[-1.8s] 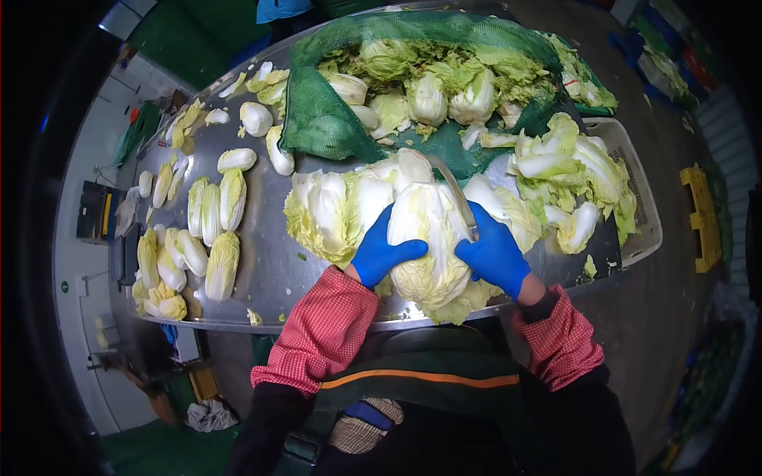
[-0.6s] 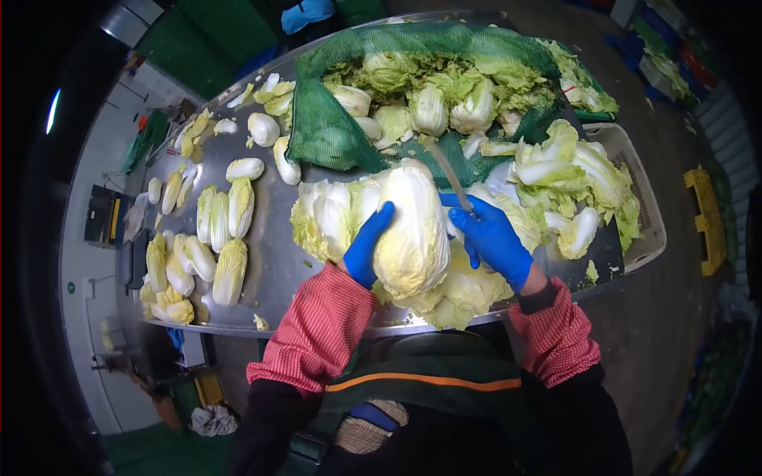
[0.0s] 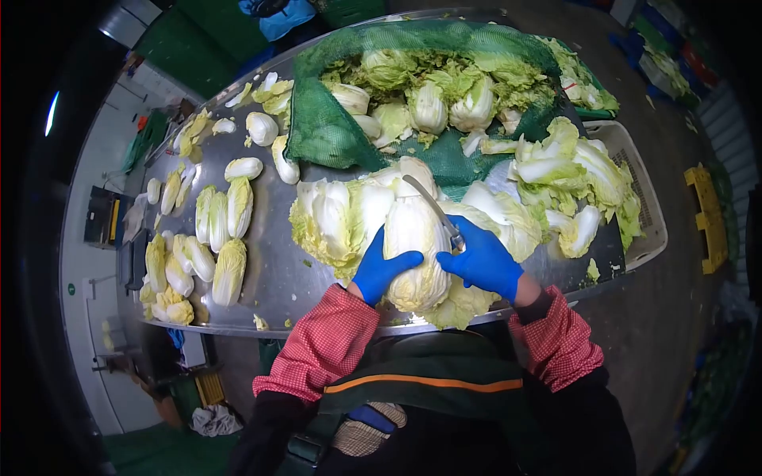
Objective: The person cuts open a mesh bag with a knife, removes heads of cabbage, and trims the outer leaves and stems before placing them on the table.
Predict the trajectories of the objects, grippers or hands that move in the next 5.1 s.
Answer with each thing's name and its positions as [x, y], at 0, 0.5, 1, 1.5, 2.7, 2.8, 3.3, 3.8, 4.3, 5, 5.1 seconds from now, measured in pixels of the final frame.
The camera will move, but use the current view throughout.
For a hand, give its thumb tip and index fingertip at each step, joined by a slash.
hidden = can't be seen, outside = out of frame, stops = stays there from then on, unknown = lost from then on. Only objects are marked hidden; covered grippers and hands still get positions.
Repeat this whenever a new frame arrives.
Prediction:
curved knife: [436, 212] [461, 189] [408, 210] [410, 223] [377, 242] [387, 246] [447, 193] [402, 190] [371, 202] [241, 232] [237, 222]
large pale napa cabbage: [417, 252] [386, 242] [389, 254] [382, 265] [372, 280] [378, 287] [368, 270] [383, 241] [335, 255] [191, 238] [182, 231]
left hand: [419, 255]/[404, 217] [339, 214]/[399, 200] [374, 239]/[384, 215] [383, 270]/[379, 219] [377, 302]/[377, 234] [380, 308]/[386, 239] [320, 240]/[387, 216] [342, 216]/[390, 206] [299, 240]/[335, 226] [174, 252]/[192, 254] [171, 257]/[185, 259]
right hand: [438, 258]/[441, 224] [455, 228]/[472, 189] [406, 261]/[414, 218] [408, 278]/[413, 229] [415, 258]/[405, 240] [427, 252]/[416, 237] [463, 226]/[457, 215] [408, 217]/[409, 224] [379, 231]/[377, 231] [247, 248]/[252, 246] [240, 238]/[247, 235]

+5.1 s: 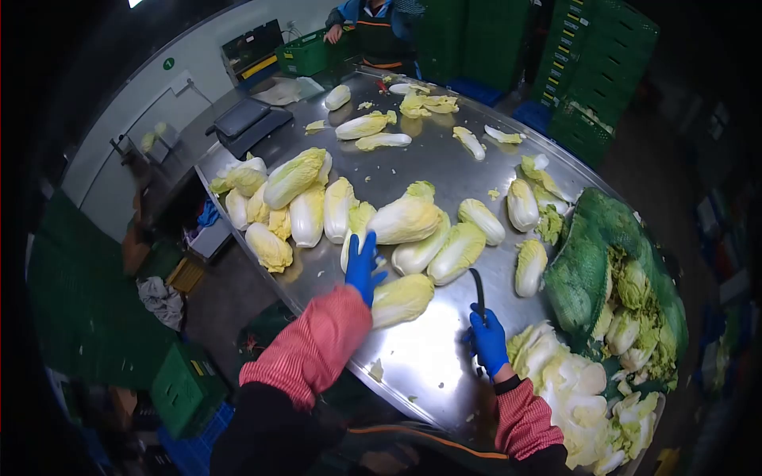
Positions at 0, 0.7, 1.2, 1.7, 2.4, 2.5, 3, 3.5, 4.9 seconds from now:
curved knife: [479, 293] [460, 235] [463, 171] hidden hidden hidden hidden hidden hidden
large pale napa cabbage: [405, 220] [400, 224] [430, 154] [427, 145] [427, 145] [427, 145] [427, 145] hidden hidden
green napa cabbage: [638, 352] [638, 352] [638, 352] [638, 352] [638, 352] [638, 352] [638, 352] [638, 352] [634, 378]
long yellow trimmed cabbage: [400, 300] [406, 266] [420, 189] stops
pale green trimmed cabbage: [456, 252] [459, 224] [458, 157] [486, 171] stops
pale green trimmed cabbage: [421, 246] [428, 212] [434, 184] [438, 162] [438, 162] [438, 162] hidden hidden hidden
pale green trimmed cabbage: [414, 198] [414, 198] [399, 148] [404, 154] [404, 154] [404, 154] hidden hidden hidden
small white trimmed cabbage: [481, 221] [481, 221] [501, 214] stops
small yellow trimmed cabbage: [530, 268] [530, 268] [530, 268] [531, 264] [456, 218] stops
pile of pale cabbage leaves: [560, 387] [560, 387] [560, 387] [560, 387] [560, 387] [560, 387] [586, 442] [649, 433] [631, 442]
heap of leafy cabbage trimmings: [629, 428] [629, 428] [629, 428] [629, 428] [629, 428] [629, 428] [642, 430] [650, 451] hidden
left hand: [371, 235]/[363, 238] [387, 270]/[396, 244] [403, 198]/[414, 166] [415, 250]/[412, 213] [459, 291]/[459, 261] [491, 312]/[492, 281] [601, 428]/[610, 391] [656, 447]/[667, 428] [621, 383]/[610, 388]
right hand: [473, 314]/[471, 310] [440, 248]/[448, 246] [449, 178]/[459, 176] [519, 285]/[546, 273] [448, 362]/[472, 342] [456, 399]/[477, 376] [545, 441]/[543, 436] [635, 450]/[635, 451] [640, 397]/[639, 391]

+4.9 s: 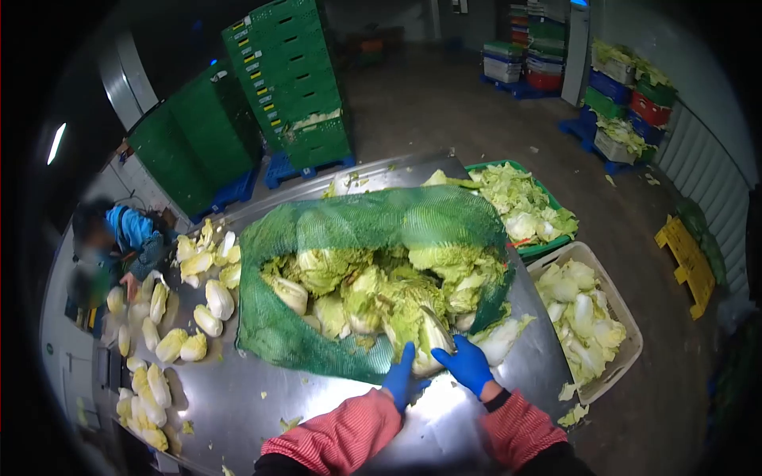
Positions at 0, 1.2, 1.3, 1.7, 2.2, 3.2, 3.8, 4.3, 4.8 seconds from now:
curved knife: hidden [430, 407] [431, 405] [426, 392] [428, 424] [447, 412] [428, 415] [388, 423] hidden
green napa cabbage: [419, 333] [394, 416] [397, 415] [391, 424] [384, 442] [393, 422] [355, 434] [358, 446] [350, 453]
left hand: [408, 352]/[419, 356] [388, 441]/[375, 393] [390, 443]/[377, 395] [381, 441]/[368, 404] [380, 428]/[356, 386] [403, 433]/[381, 389] [320, 423]/[351, 414] [344, 442]/[354, 409] [308, 433]/[352, 424]
right hand: [432, 353]/[447, 336] [437, 427]/[437, 425] [439, 422]/[441, 420] [438, 412]/[442, 411] [421, 445]/[429, 443] [438, 437]/[449, 425] [415, 443]/[423, 424] [374, 458]/[393, 423] [430, 427]/[433, 402]

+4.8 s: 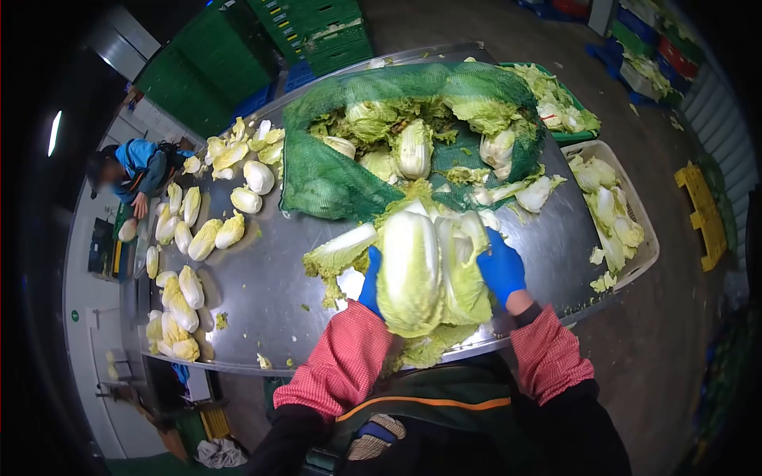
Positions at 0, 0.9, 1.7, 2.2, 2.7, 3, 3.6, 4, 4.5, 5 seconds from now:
curved knife: hidden hidden hidden [405, 227] [478, 230] [434, 230] [473, 228] [455, 227] [449, 225] hidden
green napa cabbage: [410, 271] [411, 264] [390, 280] [389, 270] [402, 282] [423, 271] [424, 292] [424, 265] [382, 292] [236, 235]
pile of green cabbage leaves: [431, 315] [431, 315] [431, 315] [431, 315] [431, 315] [431, 315] [431, 315] [431, 315] [431, 315] [428, 262]
left hand: [370, 247]/[412, 240] [374, 244]/[412, 238] [345, 264]/[387, 254] [363, 256]/[387, 246] [367, 260]/[409, 254] [403, 260]/[409, 231] [395, 260]/[425, 250] [386, 238]/[423, 238] [345, 267]/[380, 256] [286, 249]/[291, 255]
right hand: [483, 253]/[485, 228] [460, 259]/[470, 230] [446, 250]/[446, 236] [408, 276]/[414, 242] [475, 264]/[484, 238] [433, 280]/[454, 239] [473, 270]/[468, 260] [444, 271]/[449, 247] [443, 261]/[451, 240] [364, 367]/[354, 327]

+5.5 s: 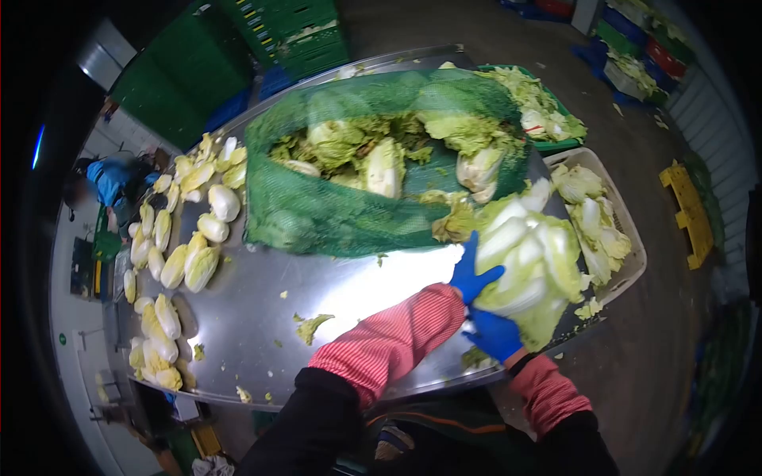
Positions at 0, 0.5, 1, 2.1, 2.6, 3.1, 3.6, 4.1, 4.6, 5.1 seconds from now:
curved knife: hidden hidden hidden [454, 264] [434, 255] [443, 248] [429, 268] [418, 284] [410, 295] [410, 290]
green napa cabbage: [383, 168] [382, 166] [388, 177] [402, 273] [397, 271] [397, 291] [398, 319] [399, 310] [392, 321] [389, 315]
pile of green cabbage leaves: [524, 264] [592, 221] stops
left hand: [502, 271]/[473, 234] [413, 161]/[402, 153] [377, 171]/[366, 176] [414, 306]/[391, 250] [402, 295]/[387, 243] [355, 276]/[394, 268] [381, 320]/[396, 301] [375, 316]/[384, 291] [385, 331]/[376, 296] [381, 326]/[373, 288]
right hand: [465, 334]/[470, 314] [535, 221]/[534, 214] [396, 172]/[399, 175] [463, 288]/[462, 290] [441, 271]/[440, 271] [435, 272]/[439, 262] [427, 308]/[431, 277] [414, 326]/[422, 296] [409, 337]/[419, 301] [400, 334]/[414, 288]

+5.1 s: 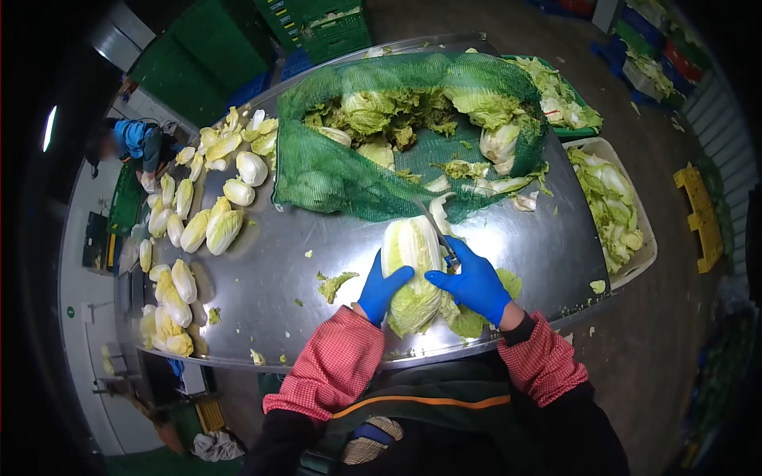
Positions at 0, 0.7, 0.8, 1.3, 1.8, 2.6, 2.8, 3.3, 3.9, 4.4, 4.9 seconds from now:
curved knife: [439, 236] [445, 231] [436, 228] [453, 224] [432, 231] [453, 224] [448, 231] [473, 235] [447, 240] [451, 229] [433, 229]
green napa cabbage: [413, 273] [415, 263] [406, 267] [405, 288] [416, 262] [416, 269] [416, 275] [415, 273] [429, 269] [411, 270] [410, 270]
left hand: [411, 267]/[403, 238] [368, 237]/[408, 231] [385, 251]/[401, 243] [377, 258]/[411, 257] [422, 268]/[396, 228] [382, 234]/[421, 237] [400, 253]/[417, 245] [379, 252]/[416, 254] [441, 282]/[412, 237] [379, 240]/[426, 234] [399, 261]/[407, 243]
right hand: [429, 276]/[442, 235] [430, 266]/[438, 235] [430, 270]/[432, 239] [455, 261]/[449, 245] [438, 274]/[445, 230] [443, 266]/[446, 237] [443, 271]/[445, 238] [460, 257]/[472, 232] [449, 283]/[455, 239] [447, 268]/[446, 236] [431, 268]/[435, 236]

